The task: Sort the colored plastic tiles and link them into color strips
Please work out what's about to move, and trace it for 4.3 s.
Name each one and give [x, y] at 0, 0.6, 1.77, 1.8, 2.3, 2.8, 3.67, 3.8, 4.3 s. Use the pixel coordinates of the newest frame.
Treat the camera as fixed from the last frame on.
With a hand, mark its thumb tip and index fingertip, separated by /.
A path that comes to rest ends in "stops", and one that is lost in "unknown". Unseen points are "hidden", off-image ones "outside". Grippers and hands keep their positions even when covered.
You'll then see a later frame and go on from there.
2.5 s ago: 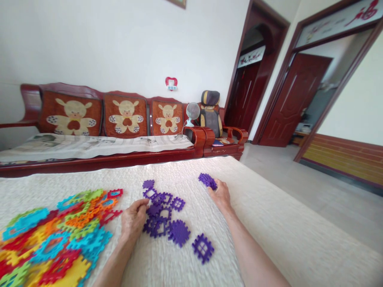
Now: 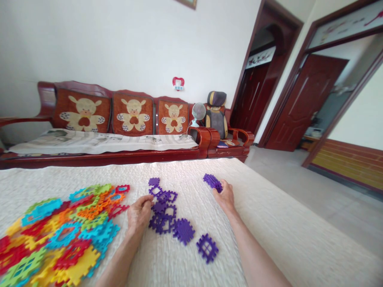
solid purple tile: [184, 231] [184, 231] [212, 197] [214, 196] [220, 189] [219, 188] hidden hidden hidden
solid purple tile: hidden hidden [181, 228] [181, 228] [181, 228] [181, 228] [181, 228] [180, 228] [192, 203]
right hand: [216, 189]/[221, 180] [215, 188]/[221, 180] [209, 204]/[212, 189] [211, 203]/[214, 188] [219, 195]/[223, 183] [218, 193]/[221, 184] [187, 224]/[183, 211] [185, 233]/[181, 220] [199, 206]/[196, 203]

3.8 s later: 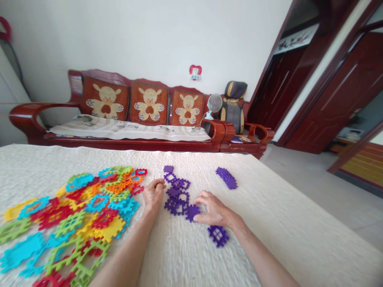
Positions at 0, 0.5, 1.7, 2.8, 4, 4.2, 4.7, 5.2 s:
solid purple tile: [193, 213] [204, 192] [234, 184] hidden hidden hidden hidden hidden
solid purple tile: [169, 169] [169, 169] [169, 169] [169, 169] hidden hidden [191, 186] [191, 186]
purple open-frame tile: [179, 208] [179, 208] [179, 208] [179, 208] [179, 208] [178, 214] [191, 208] [203, 203]
purple lattice tile: [172, 206] [172, 206] [172, 206] [172, 206] [172, 206] [175, 204] [186, 203] [185, 203]
left hand: [160, 185]/[163, 180] [160, 185]/[164, 180] [161, 186]/[163, 181] [144, 180]/[143, 176] [154, 180]/[153, 175] [155, 180]/[154, 175] stops
right hand: [198, 218]/[194, 206] [211, 196]/[209, 193] [233, 188]/[237, 178] [171, 176]/[171, 166] [176, 192]/[175, 187] [171, 206]/[170, 194] [188, 199]/[189, 193] [224, 208]/[218, 194]

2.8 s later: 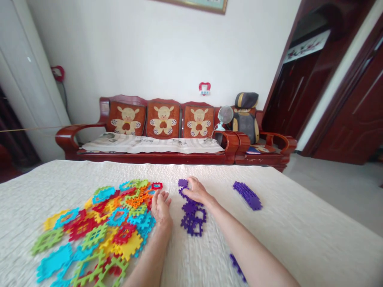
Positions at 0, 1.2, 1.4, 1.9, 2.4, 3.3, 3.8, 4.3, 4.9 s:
solid purple tile: [183, 183] hidden hidden [207, 202] stops
purple open-frame tile: hidden [242, 224] [242, 224] [242, 224] [243, 225] [256, 229] [255, 220] [261, 206] [260, 206]
purple open-frame tile: [195, 227] [195, 227] [195, 235] [209, 229] [222, 224] stops
purple lattice tile: [188, 222] [188, 222] [191, 222] [203, 221] stops
left hand: [160, 194]/[159, 190] [169, 194]/[168, 189] [170, 195]/[169, 189] [172, 197]/[171, 189] stops
right hand: [185, 191]/[185, 180] [192, 208]/[190, 203] [188, 225]/[186, 211] [205, 217]/[206, 211] [247, 230]/[239, 214] [258, 236]/[241, 211] [254, 224]/[248, 206] [255, 207]/[263, 197] [254, 207]/[260, 197]

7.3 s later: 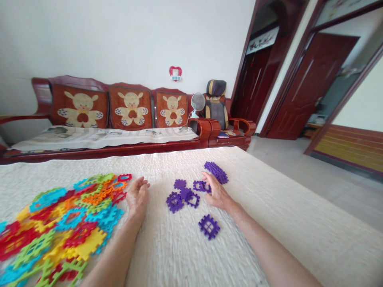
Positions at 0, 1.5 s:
purple open-frame tile: [206, 187] [224, 176]
right hand: [211, 195]/[202, 174] [222, 177]/[228, 167]

